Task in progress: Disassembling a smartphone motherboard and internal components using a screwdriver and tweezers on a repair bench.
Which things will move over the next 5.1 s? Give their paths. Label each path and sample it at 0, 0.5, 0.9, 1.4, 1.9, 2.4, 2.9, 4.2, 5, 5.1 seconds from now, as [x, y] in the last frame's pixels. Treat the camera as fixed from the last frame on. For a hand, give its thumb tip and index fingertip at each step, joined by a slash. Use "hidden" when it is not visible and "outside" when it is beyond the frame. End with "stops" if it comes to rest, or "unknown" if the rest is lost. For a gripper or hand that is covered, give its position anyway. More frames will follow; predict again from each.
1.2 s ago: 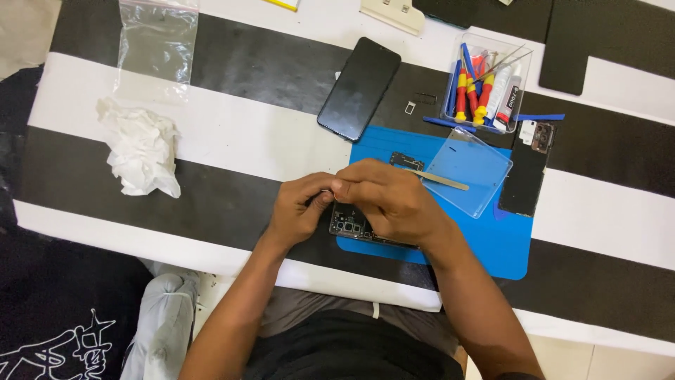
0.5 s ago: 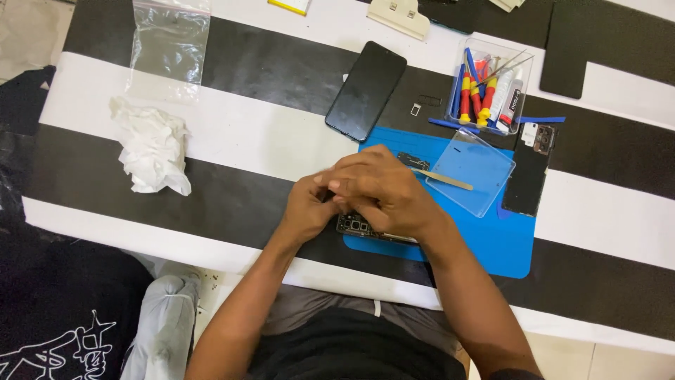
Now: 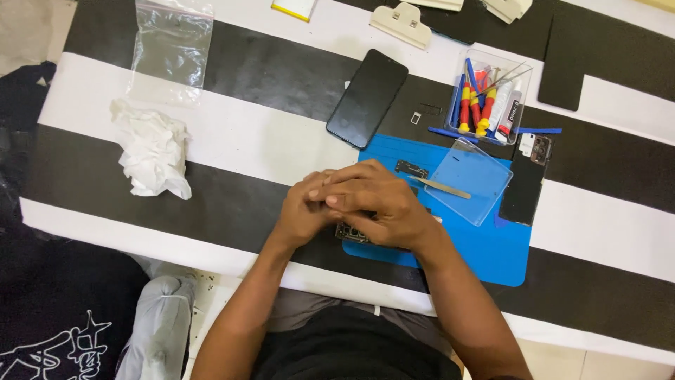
red and yellow screwdriver: hidden hidden hidden [350, 196] [346, 199] [347, 199] [344, 201] [342, 198] [338, 195] [337, 195]
metal tweezers: [442, 187] [442, 187] [442, 187] [442, 187] [442, 187] [442, 187] [442, 187] [442, 187] [370, 204] [363, 203]
left hand: [345, 203]/[340, 203] [351, 198]/[351, 202] [350, 195]/[349, 192] [350, 194]/[356, 196] [348, 208]/[349, 180] [359, 207]/[357, 180] [353, 200]/[352, 180] [351, 204]/[354, 196] [355, 207]/[348, 193] [355, 206]/[348, 193]
right hand: [329, 213]/[323, 208] [347, 204]/[341, 199] [342, 207]/[337, 201] [347, 206]/[346, 191] [339, 214]/[337, 192] [343, 208]/[340, 192] [341, 204]/[338, 195] [375, 192]/[368, 171] [381, 205]/[377, 200] [371, 208]/[368, 204]

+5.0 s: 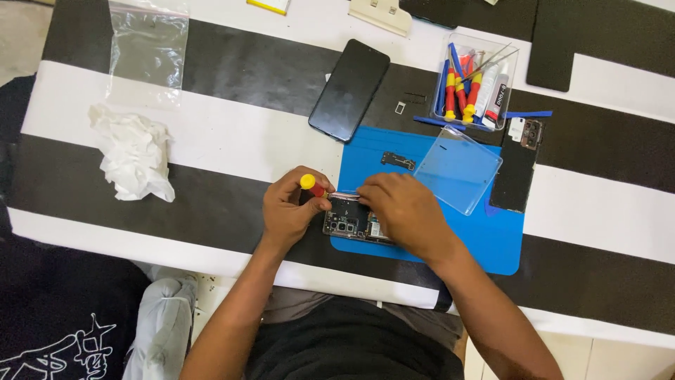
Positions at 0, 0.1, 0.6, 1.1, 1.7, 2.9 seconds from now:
red and yellow screwdriver: [316, 189] [315, 189] [316, 188] [316, 187] [314, 188] [299, 182]
left hand: [333, 200]/[327, 186] [333, 200]/[327, 186] [332, 198]/[326, 186] [332, 198]/[327, 185] [330, 197]/[325, 186] [314, 190]/[312, 180]
right hand: [363, 197]/[359, 193] [353, 201]/[350, 196] [350, 203]/[353, 206] [348, 203]/[352, 207] [344, 206]/[348, 204] [345, 207]/[348, 202]

